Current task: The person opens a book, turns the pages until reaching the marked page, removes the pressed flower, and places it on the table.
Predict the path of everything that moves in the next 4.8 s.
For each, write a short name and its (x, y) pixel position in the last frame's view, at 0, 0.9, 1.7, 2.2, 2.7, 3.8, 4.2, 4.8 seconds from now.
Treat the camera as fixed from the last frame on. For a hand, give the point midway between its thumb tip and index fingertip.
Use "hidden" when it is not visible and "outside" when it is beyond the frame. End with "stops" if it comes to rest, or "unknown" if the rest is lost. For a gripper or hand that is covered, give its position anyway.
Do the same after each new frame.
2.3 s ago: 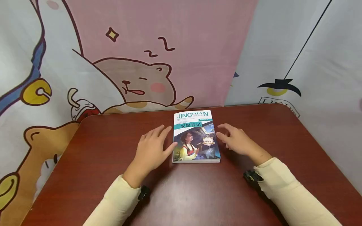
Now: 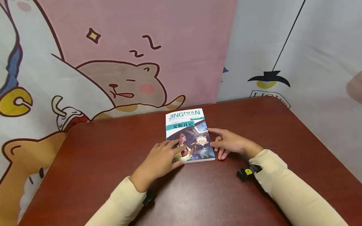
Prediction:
left hand: (189, 156) (189, 153) (189, 152) (189, 151) (192, 151) (188, 149) stops

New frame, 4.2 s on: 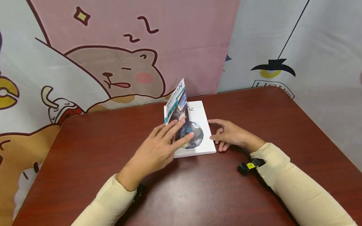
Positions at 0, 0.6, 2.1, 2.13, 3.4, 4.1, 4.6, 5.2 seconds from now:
paperback book with teal and white illustrated cover: (187, 126) (188, 125) (174, 128) (174, 127) (171, 128) stops
left hand: (187, 143) (188, 141) (143, 147) (143, 147) (147, 154) (175, 147) (187, 147) (188, 147)

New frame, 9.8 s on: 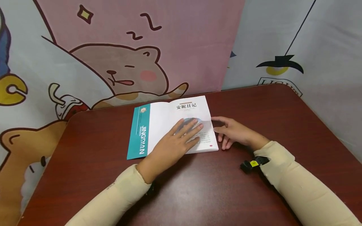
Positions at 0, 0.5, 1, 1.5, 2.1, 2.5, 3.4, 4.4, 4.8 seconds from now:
left hand: (196, 141) (190, 134) (176, 134) (159, 139) (155, 143) (159, 143) (189, 143) (191, 146) (191, 146)

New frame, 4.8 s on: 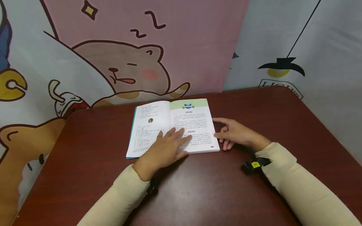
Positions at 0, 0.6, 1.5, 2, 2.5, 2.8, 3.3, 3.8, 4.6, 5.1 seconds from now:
left hand: (193, 145) (193, 145) (192, 144) (193, 145) (195, 141) (197, 139) (195, 133) (191, 135) (189, 139) (188, 138)

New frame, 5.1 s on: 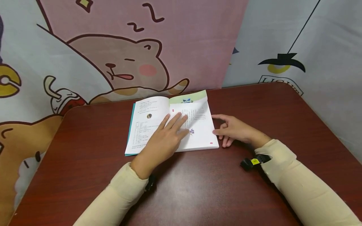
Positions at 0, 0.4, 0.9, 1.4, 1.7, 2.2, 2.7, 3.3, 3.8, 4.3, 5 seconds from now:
left hand: (187, 135) (187, 135) (185, 133) (184, 132) (182, 132) (180, 132) (183, 134) (184, 134) (191, 140) stops

